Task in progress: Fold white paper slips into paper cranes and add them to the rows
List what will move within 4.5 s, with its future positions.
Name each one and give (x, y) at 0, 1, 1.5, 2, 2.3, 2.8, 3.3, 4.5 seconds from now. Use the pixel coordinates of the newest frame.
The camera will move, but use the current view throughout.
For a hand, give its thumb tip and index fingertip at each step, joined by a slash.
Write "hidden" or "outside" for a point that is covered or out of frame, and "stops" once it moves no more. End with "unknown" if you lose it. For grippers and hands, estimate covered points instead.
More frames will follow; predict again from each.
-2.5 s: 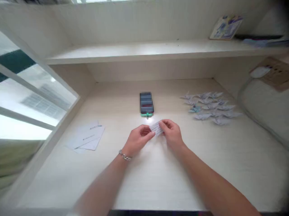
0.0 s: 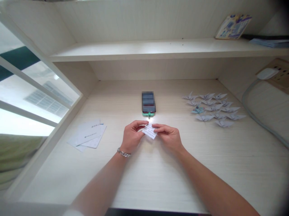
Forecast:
right hand: (156, 132)/(154, 132) (154, 131)/(152, 131) (155, 129)/(154, 130) (156, 126)/(155, 132) (157, 126)/(156, 130) (157, 127)/(156, 130) (155, 130)/(155, 130) (156, 130)/(155, 128)

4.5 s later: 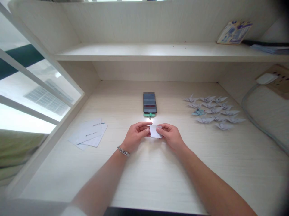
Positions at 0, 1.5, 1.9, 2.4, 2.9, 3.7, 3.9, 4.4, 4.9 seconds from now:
folded white paper slip: (155, 131) (152, 133) (152, 133) (153, 132) (151, 128) (154, 126) (152, 126) (152, 133) (152, 136)
left hand: (151, 131)/(153, 124) (151, 131)/(151, 126) (150, 130)/(150, 127) (150, 130)/(150, 127) (150, 129)/(149, 126) (150, 132)/(150, 125) (149, 129)/(149, 124) (150, 131)/(150, 128) (150, 132)/(151, 131)
right hand: (158, 130)/(156, 128) (156, 130)/(156, 131) (156, 130)/(156, 132) (157, 129)/(155, 132) (155, 132)/(153, 130) (158, 131)/(154, 127) (158, 132)/(153, 127) (156, 131)/(156, 131) (155, 133)/(153, 133)

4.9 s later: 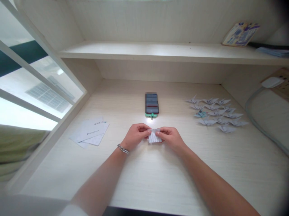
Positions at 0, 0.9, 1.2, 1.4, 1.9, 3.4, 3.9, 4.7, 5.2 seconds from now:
left hand: (153, 132)/(153, 131) (152, 134)/(154, 134) (152, 135)/(155, 135) (153, 136)/(155, 135) (153, 133)/(155, 129) (152, 128)/(152, 125) (155, 132)/(153, 127) stops

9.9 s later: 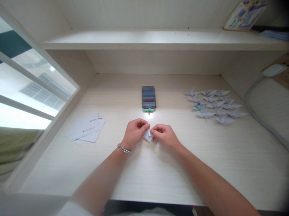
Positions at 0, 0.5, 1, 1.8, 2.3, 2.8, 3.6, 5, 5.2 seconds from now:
folded white paper slip: (149, 134) (147, 131) (146, 129) (149, 133) (148, 131) (143, 126) (154, 135) (149, 124) (150, 127)
left hand: (150, 126)/(149, 127) (152, 129)/(150, 124) (151, 127)/(147, 121) (152, 126)/(150, 126) (150, 124)/(148, 124) (143, 119)/(142, 118) (147, 132)/(149, 135) (153, 127)/(153, 125) (152, 129)/(153, 124)
right hand: (151, 131)/(151, 135) (152, 130)/(151, 134) (152, 129)/(151, 133) (154, 130)/(153, 133) (153, 128)/(152, 130) (155, 130)/(154, 131) (155, 129)/(155, 131) (153, 128)/(153, 126) (154, 127)/(153, 126)

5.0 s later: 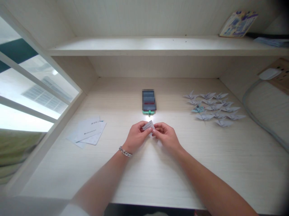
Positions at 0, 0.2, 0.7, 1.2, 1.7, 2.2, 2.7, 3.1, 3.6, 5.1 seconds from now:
folded white paper slip: (149, 127) (150, 130) (152, 128) (152, 129) (151, 131) (151, 130) (152, 132) stops
right hand: (153, 130)/(153, 128) (154, 129)/(153, 129) (158, 127)/(157, 127) (156, 130)/(156, 130) (156, 131)/(155, 130) (156, 131)/(154, 130) (158, 131)/(156, 128) (158, 131)/(156, 128) (159, 131)/(157, 128) (156, 130)/(155, 131)

